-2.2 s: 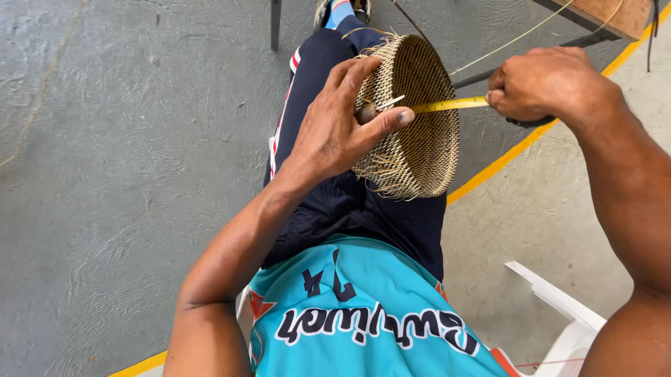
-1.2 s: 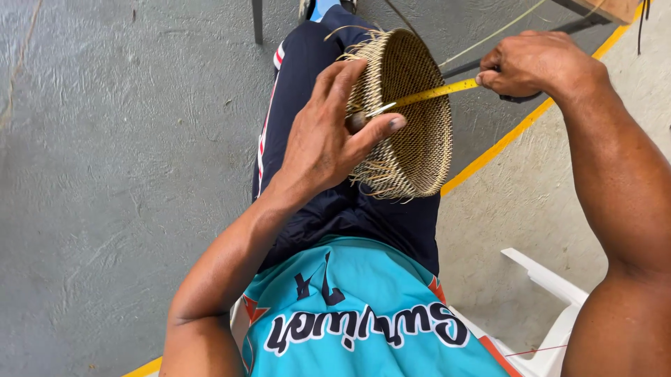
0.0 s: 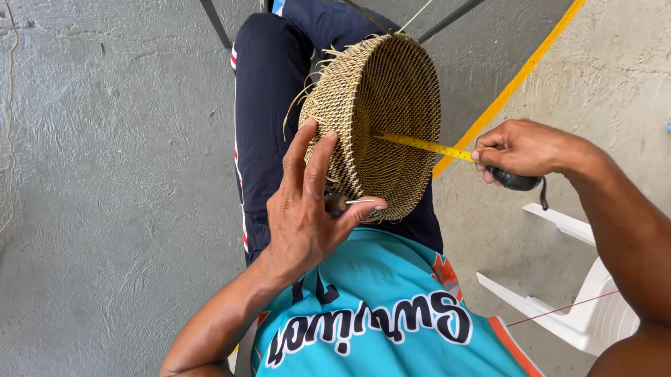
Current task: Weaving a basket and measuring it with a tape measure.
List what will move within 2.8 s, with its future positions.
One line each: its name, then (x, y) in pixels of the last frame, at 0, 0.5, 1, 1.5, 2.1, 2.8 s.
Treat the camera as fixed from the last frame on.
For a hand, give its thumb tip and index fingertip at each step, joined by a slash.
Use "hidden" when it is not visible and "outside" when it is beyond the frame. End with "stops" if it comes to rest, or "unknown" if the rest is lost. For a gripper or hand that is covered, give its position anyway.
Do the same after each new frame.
woven basket: (371, 126) (382, 127) (382, 128) (380, 128) (368, 120) (356, 95)
tape measure: (514, 177) (519, 177) (515, 176) (514, 176) (514, 159) hidden
awl with blue and wooden handle: (335, 203) (345, 212) (348, 214) (349, 215) (305, 173) (254, 91)
left hand: (382, 211)/(327, 136) (391, 222)/(342, 147) (394, 223)/(346, 148) (394, 226)/(348, 150) (348, 175)/(297, 103) (287, 94)/(279, 47)
right hand: (475, 158)/(484, 174) (477, 157)/(486, 174) (474, 156)/(483, 171) (473, 156)/(482, 170) (471, 139)/(477, 155) unknown

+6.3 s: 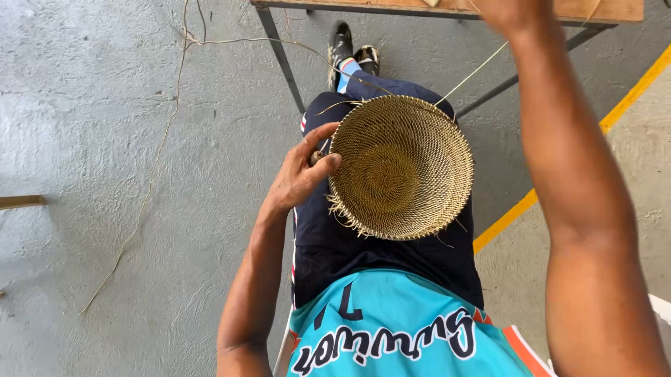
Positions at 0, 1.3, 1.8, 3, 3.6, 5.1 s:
woven basket: (401, 168) (388, 202) (390, 215) (404, 212) (403, 215) (398, 213)
awl with blue and wooden handle: (317, 158) (401, 215) stops
left hand: (338, 162)/(338, 129) (404, 137)/(399, 127) (380, 162)/(380, 144) (395, 164)/(395, 151) (392, 161)/(396, 150) (383, 165)/(392, 149)

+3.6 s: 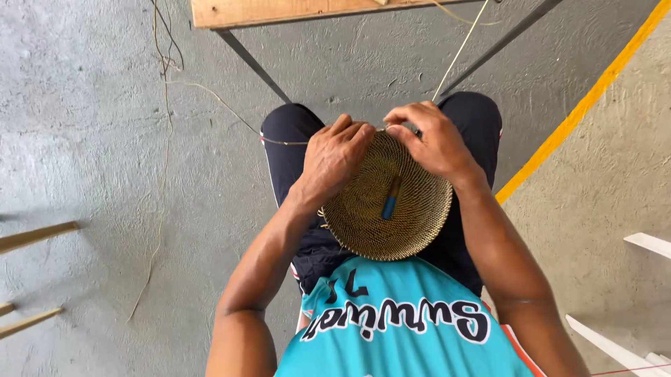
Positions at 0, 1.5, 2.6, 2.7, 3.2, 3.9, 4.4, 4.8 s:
woven basket: (386, 196) (380, 197) (390, 191) (391, 190) (398, 194) (397, 212) (376, 198) (378, 197)
left hand: (367, 144)/(369, 131) (359, 149)/(365, 131) (366, 160)/(367, 141) (368, 157)/(368, 139) (378, 148)/(376, 137) (383, 153)/(381, 148) (368, 153)/(366, 142) (364, 154)/(367, 137)
right hand: (390, 131)/(392, 120) (386, 134)/(386, 123) (467, 136)/(475, 126) (469, 134)/(475, 126) (470, 146)/(471, 141) (450, 187)/(464, 191) (390, 145)/(396, 141) (380, 136)/(382, 128)

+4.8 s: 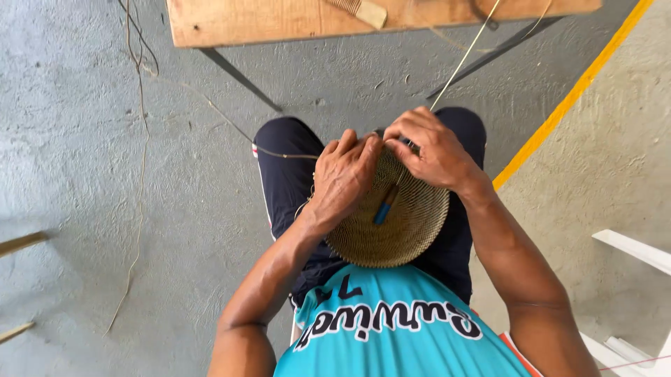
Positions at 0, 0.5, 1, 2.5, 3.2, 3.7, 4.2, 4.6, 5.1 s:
woven basket: (385, 203) (384, 209) (380, 212) (370, 201) (381, 202) stops
knife with wooden handle: (355, 8) (355, 8) (355, 8) outside (381, 102) outside outside (424, 161) (454, 166)
light weaving strand: hidden hidden hidden hidden (226, 120) (96, 185) (249, 160) (375, 140) (394, 132)
left hand: (373, 161)/(377, 144) (375, 151)/(377, 141) (371, 146)/(373, 136) (359, 113)/(351, 101) (166, 131)/(172, 129) outside outside (357, 155)/(360, 134) (388, 139)/(389, 147)
right hand: (390, 143)/(393, 135) (411, 105)/(416, 105) (428, 43)/(431, 32) (370, 18)/(376, 15) (388, 84)/(373, 79) outside outside (399, 137)/(394, 141) (449, 135)/(435, 133)

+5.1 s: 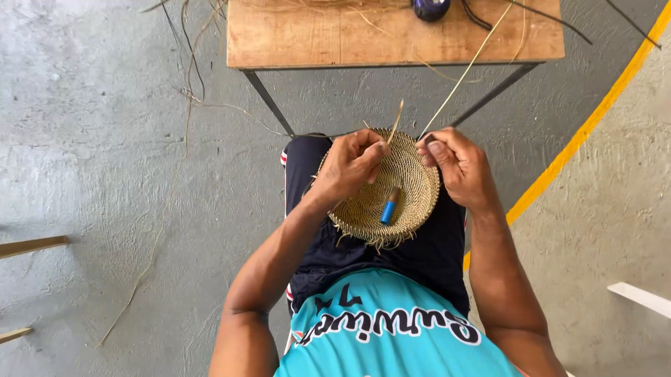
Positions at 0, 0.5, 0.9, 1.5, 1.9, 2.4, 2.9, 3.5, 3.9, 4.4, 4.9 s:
knife with wooden handle: (432, 145) (419, 165) (430, 163) (403, 153) (417, 163) (409, 176) (452, 154) (383, 161) (383, 167) (385, 169) (385, 184)
light weaving strand: (390, 138) (407, 172) (408, 179) (386, 161) (388, 154) (386, 155) (371, 163) (367, 179) (365, 179) (364, 181) (346, 171)
left hand: (384, 142)/(385, 152) (400, 174)/(401, 184) (395, 184)/(395, 196) (388, 171)/(378, 165) (378, 167)/(372, 163) (378, 160)/(374, 159) (359, 174)/(362, 183) (352, 182)/(354, 196) (349, 184)/(351, 197) (344, 189)/(348, 200) (338, 181)/(336, 178)
right hand: (435, 139)/(424, 140) (423, 170)/(421, 156) (441, 161)/(438, 150) (405, 159)/(403, 145) (417, 157)/(411, 145) (401, 162)/(396, 145) (438, 123)/(437, 104) (386, 171)/(379, 154) (385, 178)/(377, 155) (388, 179)/(382, 163) (368, 168)/(362, 162)

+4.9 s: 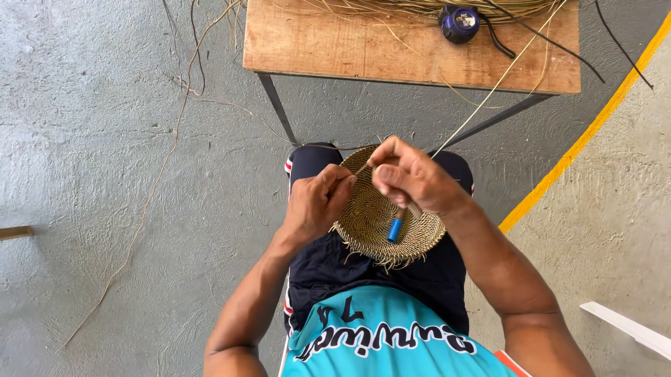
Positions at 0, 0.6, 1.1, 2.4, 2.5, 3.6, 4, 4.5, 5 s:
knife with wooden handle: (401, 188) (412, 88) hidden hidden hidden (397, 2) outside outside (385, 27)
light weaving strand: (360, 171) (323, 173) (247, 172) (318, 102) (306, 103) (210, 132) stops
left hand: (351, 180)/(348, 177) (318, 184)/(317, 185) (316, 152)/(313, 150) (386, 160)/(393, 145) (387, 162)/(395, 144) (377, 154)/(369, 135) (364, 141)/(363, 137) (368, 145)/(365, 138) (363, 113)/(357, 106)
right hand: (384, 170)/(376, 163) (390, 79)/(386, 79) unknown

